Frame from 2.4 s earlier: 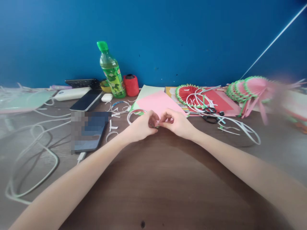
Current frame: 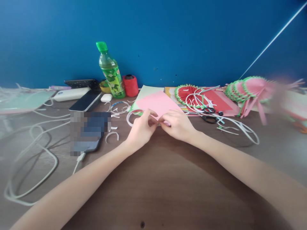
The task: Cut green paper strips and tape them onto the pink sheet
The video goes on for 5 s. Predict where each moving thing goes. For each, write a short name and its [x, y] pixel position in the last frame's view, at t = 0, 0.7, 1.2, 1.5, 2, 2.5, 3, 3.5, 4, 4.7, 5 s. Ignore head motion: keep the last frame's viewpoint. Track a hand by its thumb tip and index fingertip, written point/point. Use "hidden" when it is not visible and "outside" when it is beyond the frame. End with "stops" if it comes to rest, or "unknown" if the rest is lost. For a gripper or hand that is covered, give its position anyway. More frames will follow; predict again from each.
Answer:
pink paper sheet: [160, 105] [159, 106] [161, 107] [161, 107] [161, 111] [162, 114] [164, 121] stops
white tape roll: [136, 117] [136, 117] [136, 117] [136, 117] [136, 117] [136, 117] [148, 105] [152, 110] stops
left hand: [155, 125]/[157, 119] [157, 124]/[154, 118] [155, 123]/[157, 120] [156, 123]/[156, 123] [147, 129]/[148, 129] [137, 127]/[135, 124] [152, 110]/[148, 108] [161, 115]/[152, 114] [160, 117]/[152, 115] [162, 119]/[153, 116] [163, 119]/[153, 117]
right hand: [162, 122]/[160, 125] [164, 117]/[162, 119] [195, 96]/[195, 100] [195, 95]/[194, 99] [180, 115]/[181, 117] [179, 124]/[178, 126] [169, 109]/[168, 110] [162, 115]/[160, 114] [162, 115]/[161, 115] [161, 115]/[161, 113] [161, 114]/[164, 113]

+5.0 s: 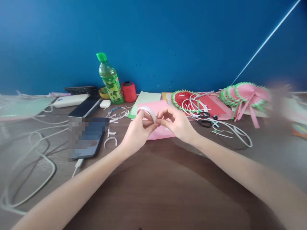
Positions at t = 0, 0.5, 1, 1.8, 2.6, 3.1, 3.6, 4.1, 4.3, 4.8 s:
white tape roll: [147, 116] [148, 117] [150, 118] [147, 117] [151, 120] [151, 121] [152, 123] [154, 123] [153, 124] [153, 126]
left hand: [159, 126]/[150, 123] [160, 126]/[150, 124] [158, 123]/[150, 122] [152, 125]/[146, 125] [156, 124]/[149, 125] [155, 119]/[149, 123] [157, 121]/[151, 124] [158, 123]/[155, 122] [157, 125]/[154, 123] [155, 125]/[156, 125]
right hand: [156, 121]/[159, 120] [157, 119]/[160, 121] [158, 120]/[160, 118] [158, 122]/[158, 125] [160, 123]/[160, 128] [159, 120]/[159, 119] [158, 123]/[159, 125] [161, 118]/[161, 116] [159, 122]/[158, 122] [158, 123]/[160, 124]

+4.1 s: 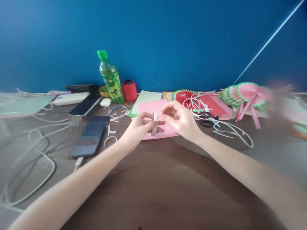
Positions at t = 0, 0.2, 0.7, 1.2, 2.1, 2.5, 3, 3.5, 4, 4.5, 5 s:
white tape roll: [154, 122] [153, 123] [154, 125] [145, 123] [137, 121] stops
small piece of white tape: hidden [156, 120] [157, 120] [161, 113] [174, 128] [177, 130] [178, 132] stops
left hand: [159, 122]/[155, 121] [158, 124]/[155, 122] [156, 124]/[157, 124] [151, 120]/[152, 120] [176, 132]/[174, 135] [175, 132]/[174, 135] [175, 132]/[175, 135] [177, 132]/[176, 135] stops
right hand: [162, 117]/[162, 115] [160, 121]/[159, 121] [158, 122]/[161, 123] [161, 119]/[164, 121] [177, 132]/[175, 123] [178, 134]/[177, 124] [178, 137]/[176, 124] [179, 130]/[180, 131] [180, 131]/[180, 133] stops

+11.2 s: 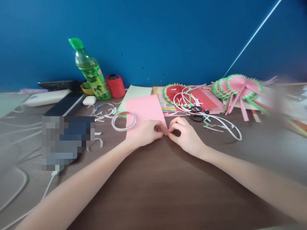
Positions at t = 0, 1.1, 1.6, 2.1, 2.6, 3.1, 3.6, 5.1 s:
right hand: [169, 133]/[170, 135] [168, 133]/[168, 135] [168, 133]/[168, 135] [170, 132]/[170, 135] [177, 125]/[176, 124] [175, 124]/[176, 127] [181, 124]/[172, 124] [168, 130]/[169, 133]

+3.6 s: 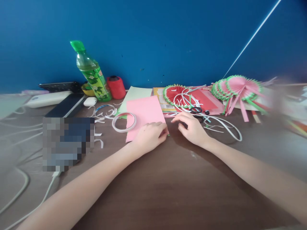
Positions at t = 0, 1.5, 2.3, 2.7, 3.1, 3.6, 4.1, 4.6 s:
left hand: [164, 135]/[166, 136] [165, 131]/[165, 133] [145, 138]/[143, 137] [131, 138]/[128, 140] [131, 140]/[129, 143] [128, 142]/[127, 143] stops
right hand: [182, 125]/[172, 125] [169, 131]/[169, 134] [167, 133]/[170, 136] [168, 133]/[171, 135] [168, 133]/[173, 136] stops

